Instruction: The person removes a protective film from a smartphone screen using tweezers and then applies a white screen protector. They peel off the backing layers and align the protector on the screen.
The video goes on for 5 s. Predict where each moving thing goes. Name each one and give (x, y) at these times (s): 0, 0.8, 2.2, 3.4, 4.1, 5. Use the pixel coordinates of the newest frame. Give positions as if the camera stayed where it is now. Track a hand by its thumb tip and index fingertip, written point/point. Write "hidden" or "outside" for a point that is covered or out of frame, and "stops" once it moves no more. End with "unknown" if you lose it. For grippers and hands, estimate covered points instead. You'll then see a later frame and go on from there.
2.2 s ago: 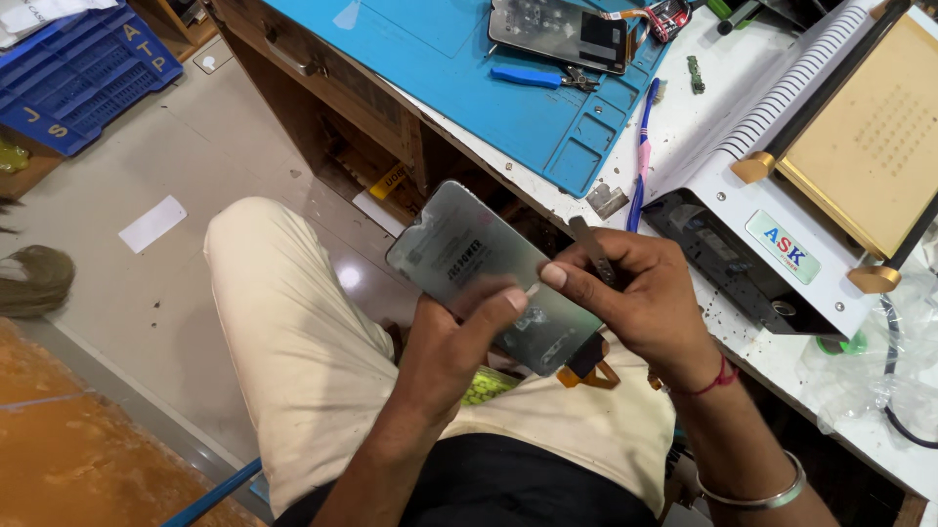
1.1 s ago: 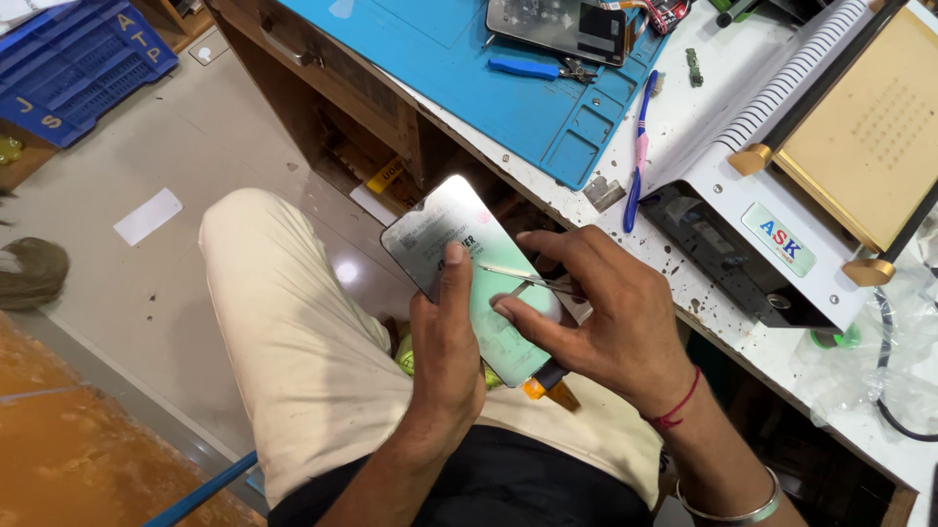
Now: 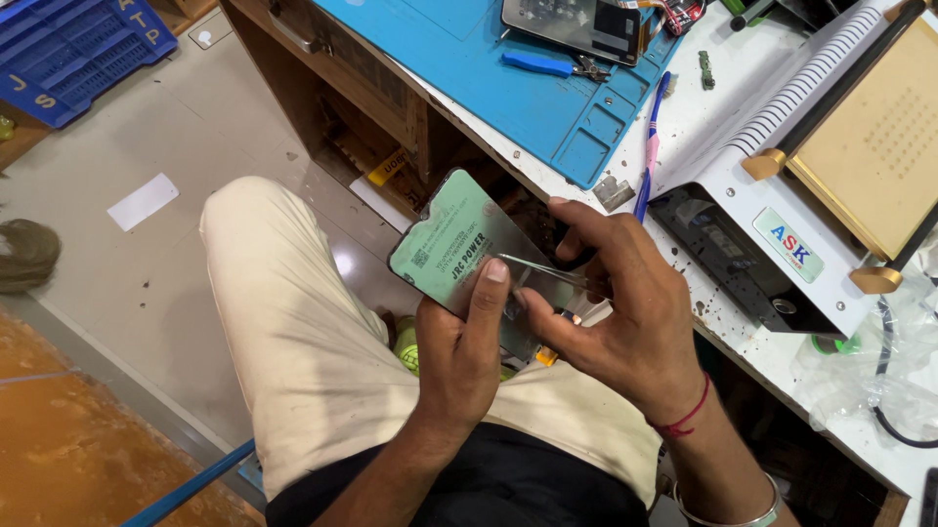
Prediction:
metal tweezers: (550, 271) (553, 273) (560, 257) (582, 232) (585, 245) (580, 248)
left hand: (491, 269)/(517, 298) (494, 270)/(520, 298) (497, 276)/(522, 289) (517, 278)/(532, 270) (536, 290)/(535, 278) (530, 290)/(524, 282)
right hand: (527, 297)/(556, 202) (526, 302)/(564, 203) (523, 297)/(544, 207) (538, 278)/(575, 184) (555, 266)/(583, 184) (555, 272)/(565, 225)

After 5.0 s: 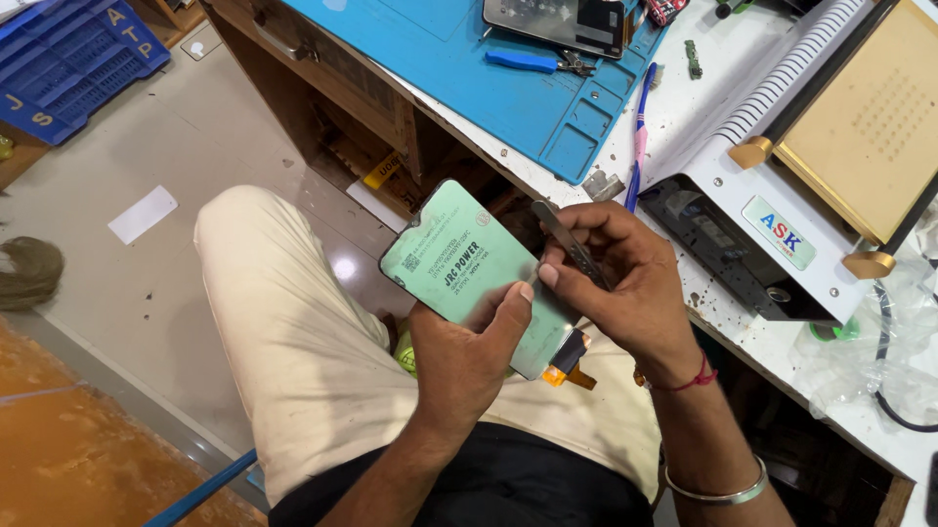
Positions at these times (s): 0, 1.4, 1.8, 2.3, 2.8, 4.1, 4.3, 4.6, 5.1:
smartphone screen panel: (481, 277) (484, 278) (479, 274) (474, 266) (557, 205) (448, 311) (564, 330) (661, 360) (611, 413)
metal tweezers: (572, 246) (564, 229) (565, 224) hidden hidden (755, 286) (834, 265) (931, 282) (818, 372)
left hand: (523, 291)/(518, 282) (527, 289)/(523, 280) (521, 288)/(516, 278) (486, 280)/(485, 280) (483, 154)/(564, 34) (417, 398)/(345, 219) (554, 421)/(442, 269) (557, 219)/(525, 166) (630, 294)/(614, 324)
right hand: (547, 272)/(555, 223) (541, 275)/(552, 209) (550, 269)/(560, 208) (563, 316)/(543, 317) (489, 313)/(495, 295) (705, 293)/(645, 258) (753, 258)/(679, 226) (768, 296)/(706, 278) (676, 357)/(672, 334)

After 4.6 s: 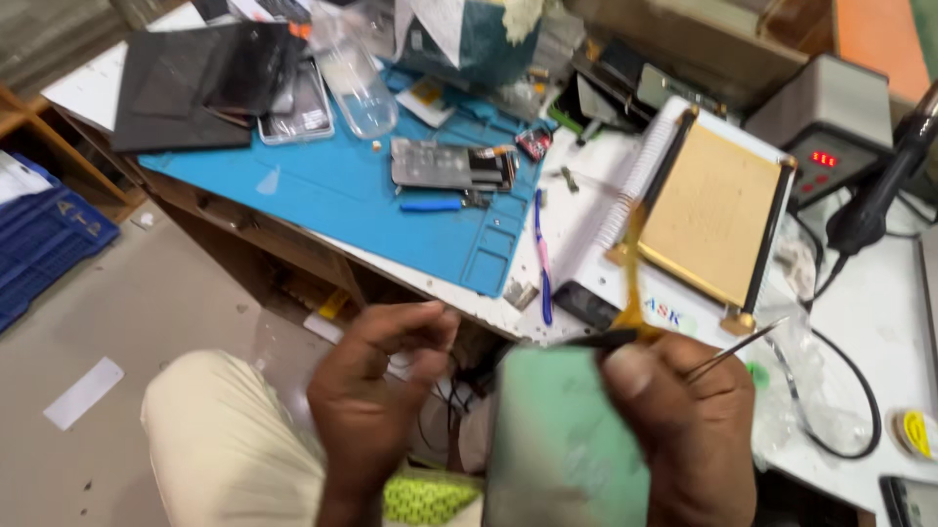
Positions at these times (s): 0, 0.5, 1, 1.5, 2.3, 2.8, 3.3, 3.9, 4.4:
smartphone screen panel: (564, 439) (527, 495) (549, 512) (556, 493) (595, 399) (588, 402) (586, 397) (617, 437) (671, 468)
metal tweezers: (730, 351) (682, 431) (715, 472) (723, 415) (683, 406) (694, 402) (687, 363) (750, 405) (780, 426)
left hand: (457, 337)/(438, 290) (513, 393)/(510, 417) (512, 431)/(515, 473) (549, 368)/(547, 411) (566, 375)/(556, 401) (552, 377)/(556, 392) (544, 383)/(552, 400) (560, 393)/(581, 412) (618, 467)/(634, 465)
right hand: (629, 375)/(590, 363) (580, 434)/(581, 413) (623, 475)/(613, 457) (638, 411)/(624, 422) (650, 420)/(609, 378) (623, 379)/(620, 348) (624, 378)/(643, 321) (673, 396)/(673, 387) (708, 439)/(676, 417)

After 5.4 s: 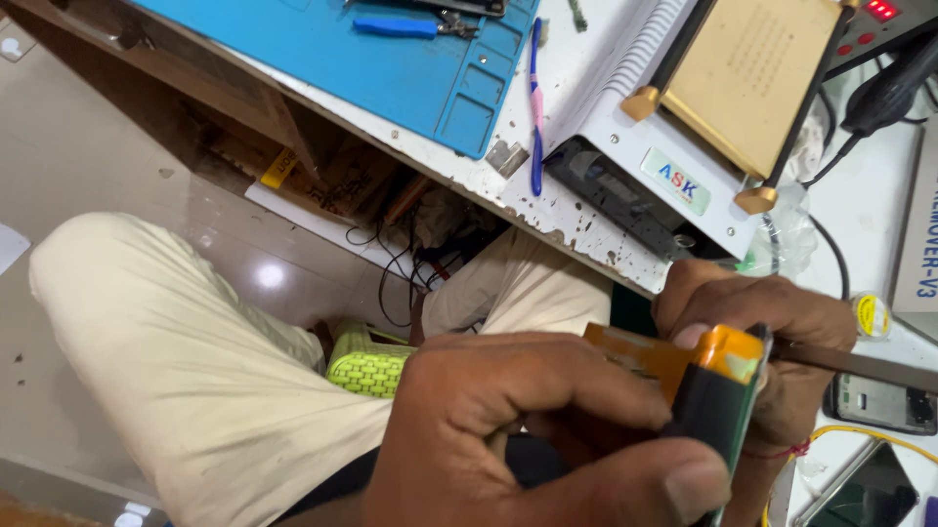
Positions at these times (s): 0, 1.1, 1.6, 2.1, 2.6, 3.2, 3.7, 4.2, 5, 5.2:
smartphone screen panel: (728, 425) (610, 377) (455, 471) (561, 316) (537, 333) (535, 391) (536, 411) (540, 414) (546, 423) (554, 400)
metal tweezers: (850, 365) (781, 359) (515, 517) (625, 480) (806, 418) (752, 449) (760, 453) (782, 444) (818, 454) (801, 453)
left hand: (698, 476)/(662, 457) (565, 361)/(562, 364) (543, 342)/(554, 308) (536, 300)/(554, 329) (415, 334)/(634, 246) unknown
right hand: (762, 379)/(694, 331) (659, 348)/(657, 319) (542, 485)/(546, 469) (542, 467)/(502, 423) (683, 320)/(754, 291) (629, 356)/(705, 297) (646, 361)/(706, 307) (648, 350)/(710, 310) (673, 366)/(720, 331) (670, 358)/(720, 330)

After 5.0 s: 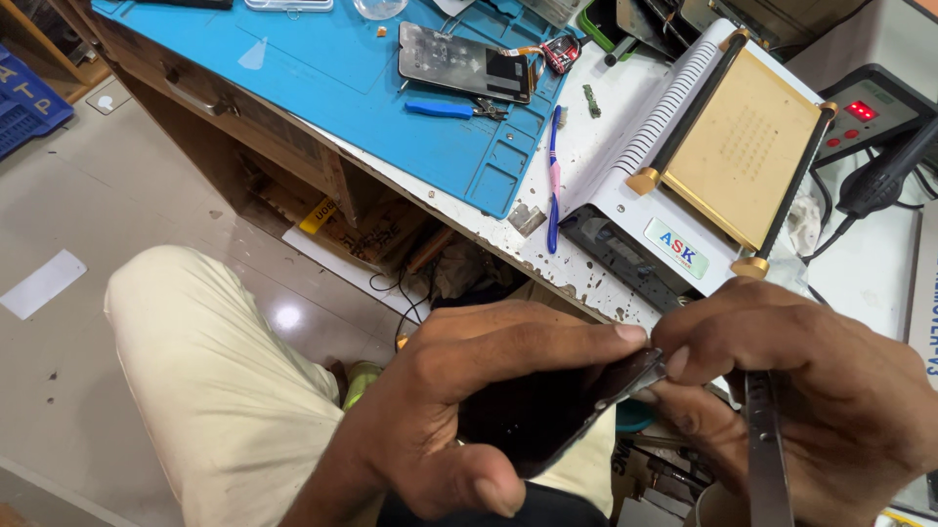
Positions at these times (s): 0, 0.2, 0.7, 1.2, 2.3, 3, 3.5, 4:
smartphone screen panel: (550, 410) (557, 393) (559, 366) (577, 321) (560, 336) (568, 345) (580, 333) (573, 321)
metal tweezers: (765, 446) (754, 447) (751, 445) (675, 402) (672, 439) (687, 441) (681, 453) (657, 463)
left hand: (486, 485)/(620, 329) (470, 443)/(611, 329) (466, 361)/(614, 321) (498, 356)/(596, 286) (540, 401)/(597, 262) (546, 401)/(611, 289) (514, 355)/(609, 306) (504, 325)/(604, 293)
right hand: (653, 374)/(691, 349) (652, 369)/(692, 349) (658, 365)/(684, 357) (594, 346)/(655, 283) (583, 351)/(631, 315) (600, 355)/(636, 324) (606, 363)/(641, 334) (597, 355)/(643, 336)

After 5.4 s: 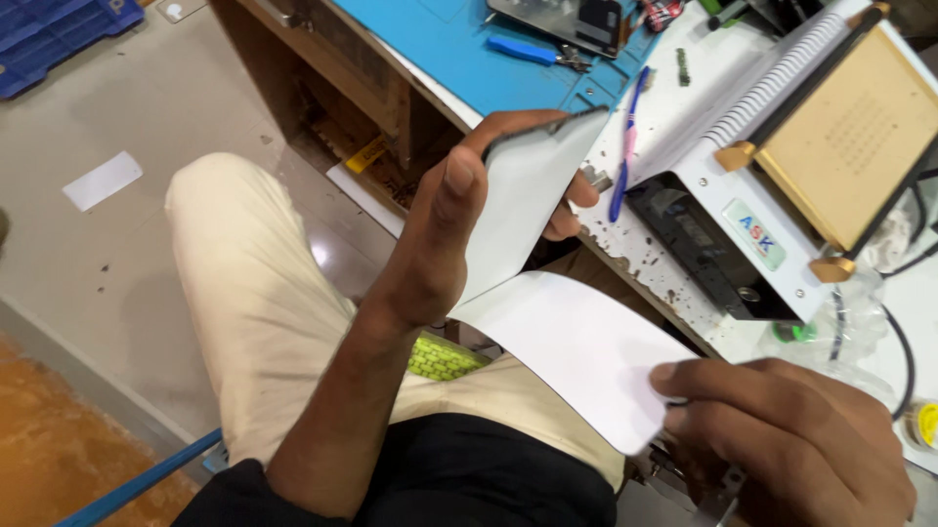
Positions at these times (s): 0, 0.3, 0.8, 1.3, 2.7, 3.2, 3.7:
smartphone screen panel: (520, 198) (496, 186) (494, 175) (433, 143) (348, 138) (367, 137) (406, 152)
white backing sheet: (586, 351) (586, 360) (595, 349) (584, 346) (599, 340) (610, 340) (625, 360)
left hand: (454, 172)/(563, 129) (432, 163)/(546, 112) (421, 156)/(536, 97) (311, 105)/(499, 120) (197, 102)/(373, 74) (221, 106)/(392, 81) (280, 94)/(433, 79)
right hand: (667, 436)/(690, 404) (673, 454)/(680, 425) (688, 399)/(693, 379) (693, 423)/(684, 411) (696, 409)/(704, 370) (714, 388)/(730, 356) (711, 388)/(724, 354)

